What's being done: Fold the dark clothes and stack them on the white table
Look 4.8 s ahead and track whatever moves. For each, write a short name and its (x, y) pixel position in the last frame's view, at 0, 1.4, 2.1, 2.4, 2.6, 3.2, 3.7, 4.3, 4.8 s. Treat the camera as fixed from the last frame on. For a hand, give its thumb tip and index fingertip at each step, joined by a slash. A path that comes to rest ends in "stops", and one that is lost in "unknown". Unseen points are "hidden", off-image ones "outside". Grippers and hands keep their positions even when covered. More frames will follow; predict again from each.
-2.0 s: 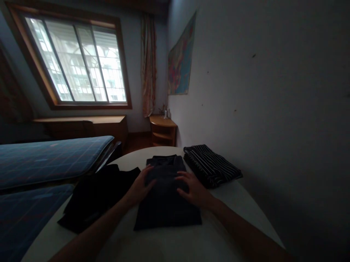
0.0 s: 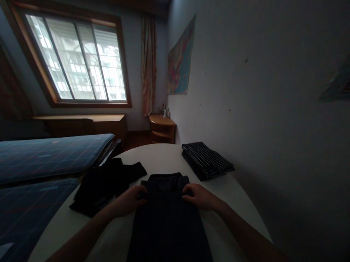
navy garment with white piping: (168, 217) (168, 214) (167, 214) (168, 214) (168, 214) (168, 229) (168, 234) (170, 230) (168, 196)
left hand: (145, 202)/(148, 197) (158, 195)/(157, 181) (151, 186)/(149, 172) (152, 186)/(152, 178) (150, 185)/(151, 179) (142, 223)/(149, 212) outside/(150, 261) (139, 257)/(154, 239) (146, 205)/(159, 198)
right hand: (183, 198)/(183, 194) (171, 193)/(172, 179) (177, 185)/(178, 170) (179, 182)/(179, 175) (181, 181)/(180, 175) (196, 220)/(183, 200) outside/(187, 246) (197, 242)/(181, 221) (189, 200)/(178, 192)

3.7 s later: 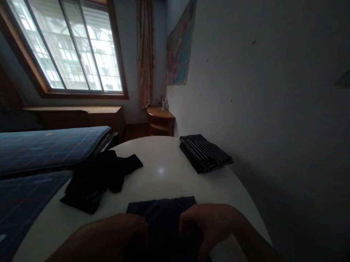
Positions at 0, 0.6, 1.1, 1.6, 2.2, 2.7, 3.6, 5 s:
navy garment with white piping: (162, 227) (165, 222) (164, 188) (164, 191) stops
left hand: outside/(144, 255) (133, 250)/(149, 232) (142, 197)/(154, 190) (151, 198)/(152, 198) (149, 206)/(159, 184) (141, 207)/(152, 192) (143, 194)/(151, 175) (142, 192)/(153, 183)
right hand: outside/(182, 238) (193, 233)/(177, 213) (186, 192)/(175, 184) (176, 200)/(180, 198) (169, 196)/(171, 175) (170, 194)/(168, 194) (178, 177)/(174, 178) (167, 201)/(159, 189)

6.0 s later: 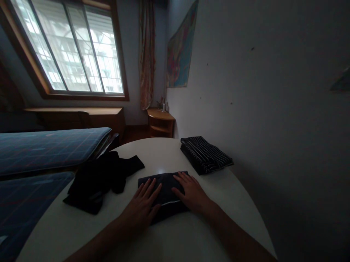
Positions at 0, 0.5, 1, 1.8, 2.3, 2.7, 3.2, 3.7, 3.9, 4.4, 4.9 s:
navy garment with white piping: (166, 195) (170, 198) (170, 201) (179, 167) (200, 126) (205, 142) stops
black shirt with striped cuff: (100, 179) (100, 179) (100, 179) (100, 179) (100, 179) (100, 179) (100, 179) (97, 177) (100, 177) (143, 177) (154, 161)
left hand: (158, 204)/(163, 186) (153, 209)/(171, 200) (146, 194)/(163, 191) (147, 192)/(155, 180) (147, 192)/(155, 181) (146, 193)/(155, 181) (145, 190)/(154, 179) (117, 171)/(113, 159) (117, 170)/(118, 162) (151, 162)/(148, 151) unknown
right hand: (172, 190)/(173, 176) (175, 184)/(181, 177) (177, 183)/(184, 185) (183, 162)/(177, 154) (200, 127)/(197, 120) (203, 138)/(204, 138) (196, 146)/(199, 141) (167, 172)/(170, 162) (159, 175)/(162, 165) (161, 166)/(161, 164) (191, 137)/(192, 138)

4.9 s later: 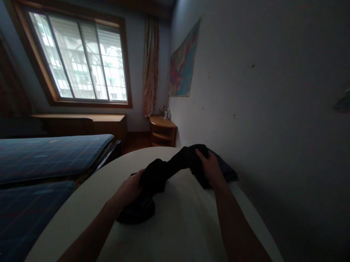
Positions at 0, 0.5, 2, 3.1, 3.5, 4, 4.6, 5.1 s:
black shirt with striped cuff: (159, 175) (159, 182) (172, 178) (153, 201) (157, 179) (155, 175) (155, 177) (160, 177)
right hand: (195, 150)/(196, 151) (160, 182)/(160, 167) (182, 151)/(182, 150) (177, 196)/(175, 183) (185, 161)/(186, 153) (185, 173)/(184, 173) (170, 192)/(167, 181) (193, 154)/(191, 150)

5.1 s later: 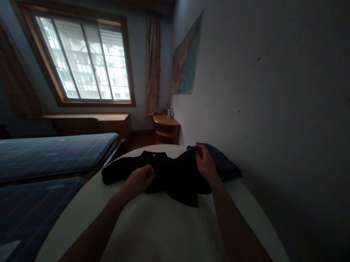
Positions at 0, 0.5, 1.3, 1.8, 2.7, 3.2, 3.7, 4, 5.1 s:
black shirt with striped cuff: (163, 173) (162, 172) (162, 171) (152, 177) (153, 196) (149, 209) (149, 206) (147, 206) (147, 196)
left hand: (151, 177)/(151, 176) (165, 192)/(169, 191) (156, 182)/(161, 181) (144, 161)/(142, 166) (110, 212)/(119, 208) (139, 189)/(135, 177) (138, 183)/(132, 183) (144, 178)/(139, 173) (141, 171)/(136, 163)
right hand: (196, 151)/(193, 147) (195, 158)/(191, 155) (177, 198)/(176, 194) (158, 176)/(158, 177) (193, 223)/(183, 215) (173, 240)/(168, 205) (166, 235)/(167, 204) (164, 206)/(170, 192) (173, 173)/(172, 171)

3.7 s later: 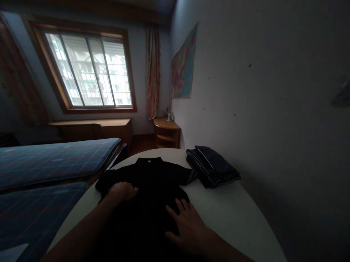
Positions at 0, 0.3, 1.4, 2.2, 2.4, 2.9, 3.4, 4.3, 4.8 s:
black shirt with striped cuff: (149, 208) (148, 208) (148, 199) (147, 200) (147, 201) (149, 201) (151, 198) (152, 203) (149, 217)
left hand: (139, 186)/(133, 186) (145, 181)/(140, 176) (142, 175)/(137, 167) (143, 175)/(141, 169) (139, 174)/(136, 168) (145, 175)/(144, 168) (150, 171)/(149, 164) (149, 174)/(146, 168) (151, 193)/(148, 182)
right hand: (166, 236)/(167, 206) (164, 209)/(169, 195) (173, 176)/(171, 174) (183, 165)/(181, 158) (173, 172)/(174, 165) (178, 173)/(180, 168) (164, 182)/(168, 173) (165, 180)/(170, 171) (165, 202)/(175, 187)

